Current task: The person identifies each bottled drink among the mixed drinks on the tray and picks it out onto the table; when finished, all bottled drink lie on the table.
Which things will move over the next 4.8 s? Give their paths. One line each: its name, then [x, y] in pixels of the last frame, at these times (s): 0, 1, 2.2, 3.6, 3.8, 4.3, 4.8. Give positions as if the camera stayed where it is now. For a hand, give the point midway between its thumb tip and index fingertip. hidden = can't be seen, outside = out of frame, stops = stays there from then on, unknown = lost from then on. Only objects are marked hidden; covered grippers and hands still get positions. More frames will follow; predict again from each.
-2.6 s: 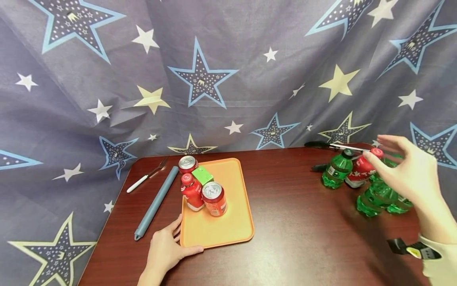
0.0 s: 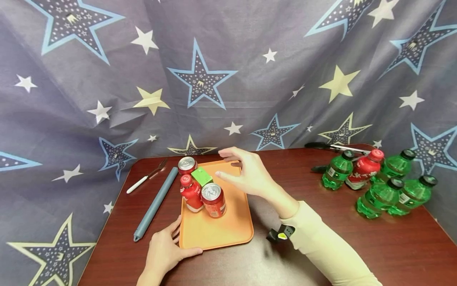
red bottle with red cap: [191, 194] [191, 194] [186, 198] [204, 161] [215, 159] [236, 155] [260, 152]
right hand: [213, 163] [183, 182] [179, 196] [193, 156] [203, 155] [225, 150] [250, 145]

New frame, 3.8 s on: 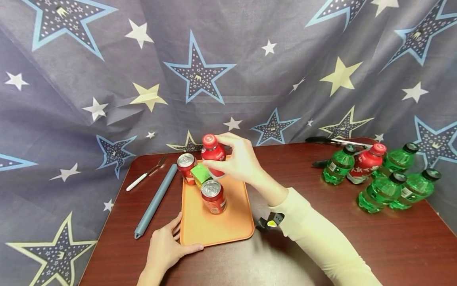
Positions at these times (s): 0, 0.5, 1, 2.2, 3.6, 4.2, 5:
red bottle with red cap: [214, 156] [235, 152] [260, 148] [329, 170] [344, 191] stops
right hand: [201, 152] [223, 146] [249, 141] [323, 163] [340, 184] stops

